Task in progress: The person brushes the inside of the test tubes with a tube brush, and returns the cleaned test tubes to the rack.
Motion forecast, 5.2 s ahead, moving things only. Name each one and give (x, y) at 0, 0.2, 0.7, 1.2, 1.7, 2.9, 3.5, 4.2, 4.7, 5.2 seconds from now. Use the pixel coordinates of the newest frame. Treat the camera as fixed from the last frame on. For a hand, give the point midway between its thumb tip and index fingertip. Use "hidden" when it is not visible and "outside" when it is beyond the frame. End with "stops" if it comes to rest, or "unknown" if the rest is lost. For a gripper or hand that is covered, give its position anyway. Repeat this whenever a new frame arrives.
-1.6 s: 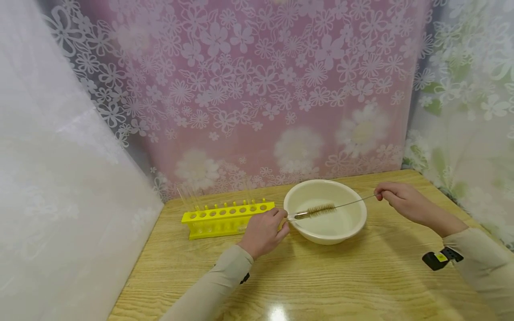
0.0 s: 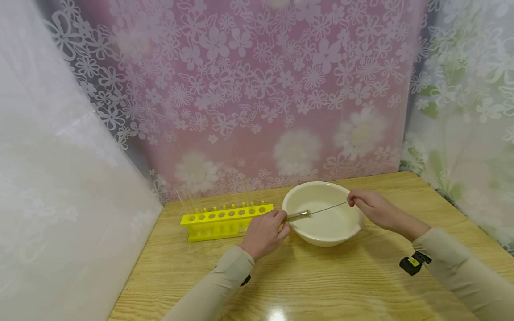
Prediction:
wire-handled tube brush: (313, 213) (309, 214) (298, 217) (293, 220) stops
left hand: (291, 222) (292, 222) (294, 222) (296, 222) (299, 223) stops
right hand: (355, 201) (351, 202) (339, 206) (332, 209) (328, 211) (330, 214) (337, 215) (331, 213) (335, 216) (337, 217)

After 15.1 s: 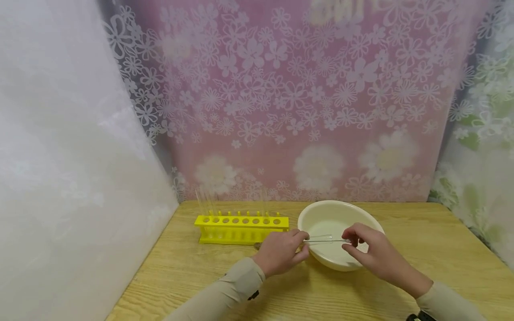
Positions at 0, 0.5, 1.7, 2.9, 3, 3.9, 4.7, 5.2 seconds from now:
clear glass test tube: (293, 242) (294, 242) (295, 245) (295, 245) (295, 245) (292, 247) (273, 242) (273, 243)
wire-handled tube brush: (302, 243) (303, 243) (304, 242) (304, 242) (304, 242) (301, 246) (331, 238) (332, 237)
left hand: (312, 242) (311, 241) (312, 245) (313, 244) (313, 243) (310, 246) (294, 244) (294, 244)
right hand: (347, 242) (348, 239) (353, 242) (357, 241) (356, 240) (346, 251) (374, 241) (378, 237)

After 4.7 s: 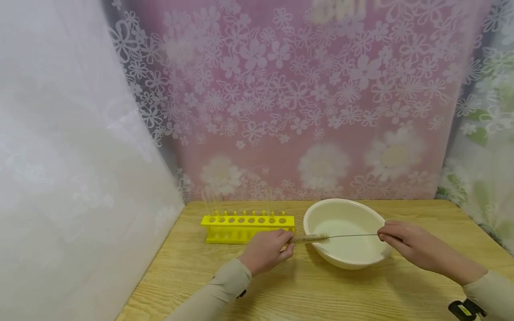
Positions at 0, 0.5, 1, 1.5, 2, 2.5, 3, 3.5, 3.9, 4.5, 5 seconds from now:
clear glass test tube: (279, 241) (280, 242) (278, 238) (285, 241) (296, 242) (285, 239) (273, 238) (276, 239) (288, 239) (291, 239) (293, 241)
wire-handled tube brush: (337, 236) (338, 235) (331, 232) (319, 238) (305, 241) (328, 235) (348, 233) (343, 234) (317, 235) (302, 238) (306, 240)
left hand: (300, 243) (300, 242) (297, 237) (305, 242) (314, 241) (305, 241) (294, 238) (297, 240) (307, 240) (309, 239) (311, 241)
right hand: (380, 238) (384, 235) (376, 230) (363, 235) (349, 244) (371, 239) (395, 232) (387, 231) (358, 236) (343, 240) (350, 242)

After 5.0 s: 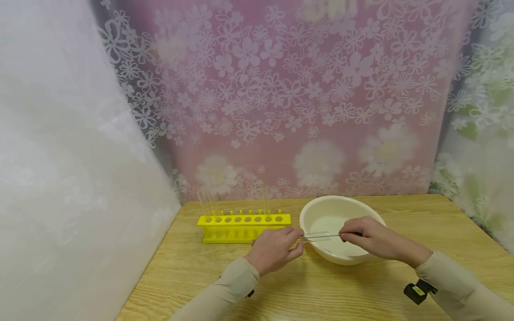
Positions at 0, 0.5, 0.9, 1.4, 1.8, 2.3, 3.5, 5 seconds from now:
clear glass test tube: (290, 239) (292, 240) (279, 237) (270, 236) (271, 233) (279, 229) (280, 224) (284, 222)
wire-handled tube brush: (302, 238) (310, 238) (334, 229) (356, 223) (370, 213) (373, 216) stops
left hand: (308, 238) (307, 239) (296, 237) (290, 235) (291, 233) (294, 229) (298, 226) (300, 220)
right hand: (345, 238) (355, 236) (378, 224) (407, 214) (419, 211) (421, 213) stops

